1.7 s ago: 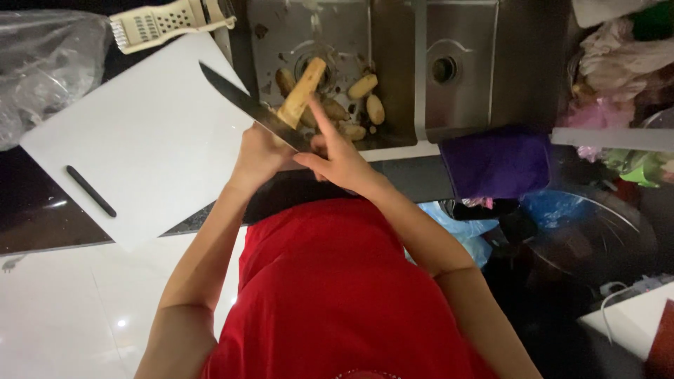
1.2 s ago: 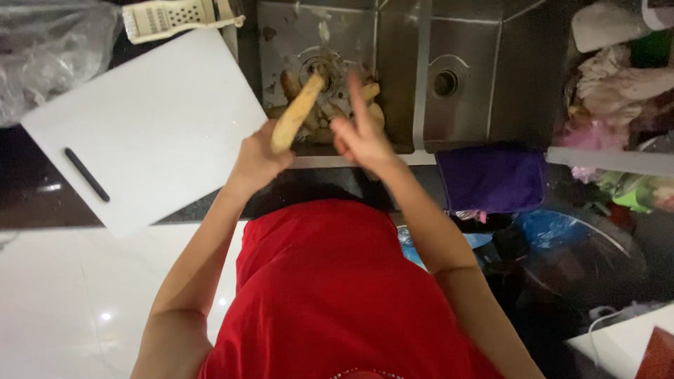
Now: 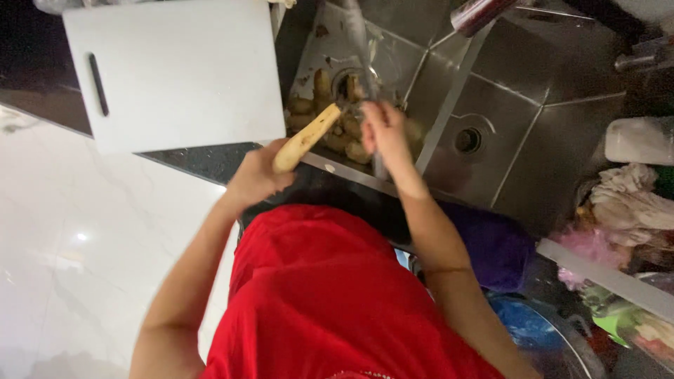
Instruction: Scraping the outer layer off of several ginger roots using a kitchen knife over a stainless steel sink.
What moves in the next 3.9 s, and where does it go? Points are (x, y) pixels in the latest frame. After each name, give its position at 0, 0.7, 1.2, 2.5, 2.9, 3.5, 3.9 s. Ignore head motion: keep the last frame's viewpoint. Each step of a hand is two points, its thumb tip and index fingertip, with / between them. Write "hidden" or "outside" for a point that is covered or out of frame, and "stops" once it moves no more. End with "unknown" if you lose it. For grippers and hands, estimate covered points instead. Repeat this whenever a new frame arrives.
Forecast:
long peeled ginger root: (306, 138) (296, 140) (294, 145) (311, 120) (302, 124) stops
large kitchen knife: (366, 82) (311, 113) (309, 115) (295, 121) (317, 96) (356, 88) (369, 77)
left hand: (292, 177)/(294, 144) (293, 172)/(298, 145) (287, 176)/(299, 150) (297, 154)/(293, 126) (292, 158)/(287, 137) (293, 163)/(287, 134) (288, 163)/(281, 138)
right hand: (363, 115)/(365, 106) (345, 127)/(341, 96) (339, 133)/(334, 100) (321, 146)/(322, 110) (354, 122)/(350, 118) (367, 123)/(365, 126) (375, 96)/(369, 98)

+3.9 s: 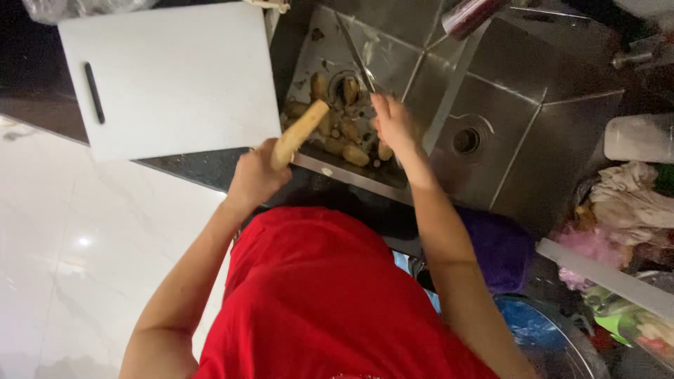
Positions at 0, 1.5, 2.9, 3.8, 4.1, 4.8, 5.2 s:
long peeled ginger root: (298, 133) (299, 130) (298, 122) (305, 114) (304, 113) (306, 111) (311, 117)
large kitchen knife: (365, 80) (298, 136) (300, 102) (335, 82) (316, 101) (296, 111) (330, 86)
left hand: (287, 168)/(280, 143) (291, 168)/(281, 144) (297, 158)/(281, 129) (306, 151)/(284, 122) (310, 151)/(292, 123) (310, 161)/(289, 116) (314, 163)/(297, 121)
right hand: (372, 99)/(366, 101) (336, 128)/(343, 90) (311, 138)/(328, 92) (342, 123)/(356, 88) (333, 137)/(336, 101) (318, 145)/(319, 111) (342, 128)/(350, 86)

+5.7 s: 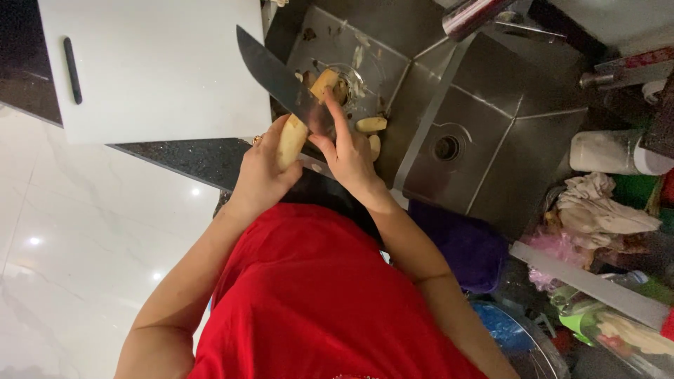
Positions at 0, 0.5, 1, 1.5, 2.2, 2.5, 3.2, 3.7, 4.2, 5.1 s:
long peeled ginger root: (303, 118) (295, 119) (299, 118) (296, 107) (295, 105) (293, 114) (294, 121) (288, 127) (287, 132) (292, 117)
large kitchen knife: (297, 99) (296, 98) (348, 81) (274, 126) (276, 109) (371, 85) (292, 109) (336, 84) (368, 80) (304, 92)
left hand: (295, 165)/(286, 114) (292, 164)/(276, 116) (299, 165)/(284, 123) (289, 149)/(279, 117) (291, 149)/(269, 116) (291, 153)/(274, 115) (286, 150)/(278, 120) (280, 157)/(269, 126) (276, 166)/(267, 130) (286, 152)/(270, 120)
right hand: (312, 136)/(330, 92) (308, 137)/(322, 93) (348, 107)/(344, 83) (298, 155)/(316, 102) (300, 143)/(301, 112) (375, 92)/(363, 84) (314, 134)/(313, 109) (347, 109)/(345, 131) (370, 98)/(363, 103) (325, 130)/(321, 124)

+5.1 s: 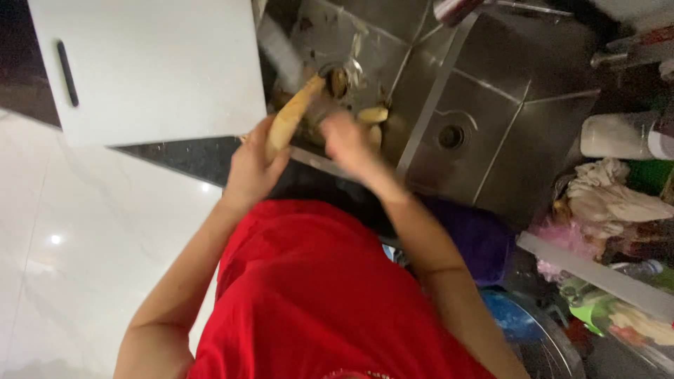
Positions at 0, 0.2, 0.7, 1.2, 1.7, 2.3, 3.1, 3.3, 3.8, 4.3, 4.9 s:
large kitchen knife: (303, 88) (277, 116) (282, 110) (303, 96) (324, 80) (304, 89) (317, 80) (320, 82) (271, 127) (273, 120) (279, 118)
left hand: (287, 150)/(269, 118) (290, 154)/(280, 124) (284, 152)/(279, 131) (286, 157)/(283, 138) (276, 155)/(270, 129) (275, 152)/(266, 124) (274, 148)/(269, 125) (273, 150)/(263, 122) (276, 151)/(266, 124) (281, 154)/(269, 120) (287, 153)/(280, 127)
right hand: (325, 126)/(322, 120) (305, 146)/(300, 122) (309, 142)/(310, 149) (320, 126)/(323, 132) (336, 114)/(339, 123) (327, 132)/(327, 135) (338, 115)/(337, 123) (341, 124)/(340, 124) (302, 147)/(299, 141) (304, 144)/(305, 123) (305, 149)/(301, 105)

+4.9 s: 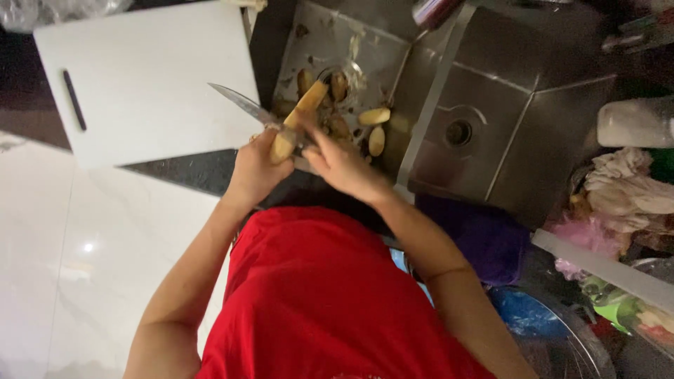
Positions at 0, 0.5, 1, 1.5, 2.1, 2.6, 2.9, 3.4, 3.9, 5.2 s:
long peeled ginger root: (297, 120) (293, 126) (291, 128) (289, 128) (291, 114) (299, 122) (302, 124) (299, 124) (302, 133) (292, 126)
large kitchen knife: (277, 125) (275, 122) (293, 118) (283, 124) (268, 132) (286, 111) (289, 108) (276, 122) (301, 96) (280, 114)
left hand: (288, 159)/(280, 134) (289, 162)/(278, 129) (285, 167)/(279, 137) (288, 164)/(282, 138) (292, 159)/(291, 140) (300, 171)/(293, 129) (301, 175)/(298, 129) (298, 177)/(298, 142) (301, 180)/(296, 137) (285, 176)/(287, 132)
right hand: (305, 154)/(298, 111) (324, 134)/(328, 129) (327, 137)/(332, 146) (311, 150)/(307, 121) (300, 166)/(306, 122) (315, 155)/(326, 108) (316, 153)/(329, 104) (309, 164)/(318, 114) (328, 144)/(336, 97) (313, 154)/(313, 108)

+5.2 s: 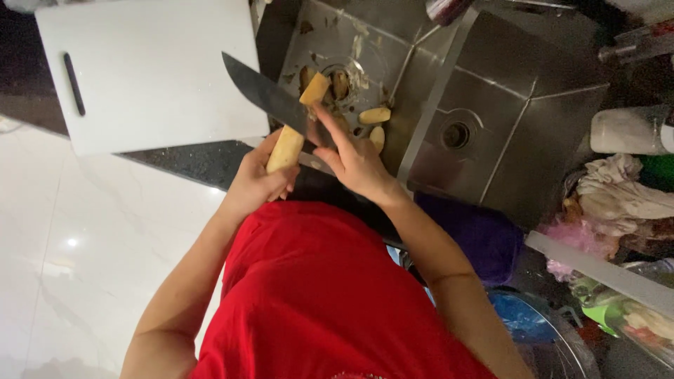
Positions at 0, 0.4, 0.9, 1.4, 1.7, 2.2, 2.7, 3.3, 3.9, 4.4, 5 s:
large kitchen knife: (286, 109) (347, 78) (293, 104) (351, 94) (292, 118) (280, 113) (306, 93) (273, 115) (309, 74) (340, 67) (276, 124)
left hand: (289, 172)/(291, 128) (294, 160)/(281, 114) (304, 166)/(295, 118) (285, 165)/(282, 123) (284, 155)/(283, 116) (284, 153)/(279, 118) (286, 154)/(280, 116) (277, 152)/(271, 115) stops
right hand: (317, 151)/(320, 105) (355, 126)/(368, 88) (321, 146)/(326, 105) (355, 114)/(353, 134) (316, 148)/(312, 129) (316, 145)/(315, 146) (328, 131)/(334, 137) (316, 132)/(325, 140) (324, 111)/(328, 120) (344, 108)/(348, 117) (309, 148)/(320, 148)

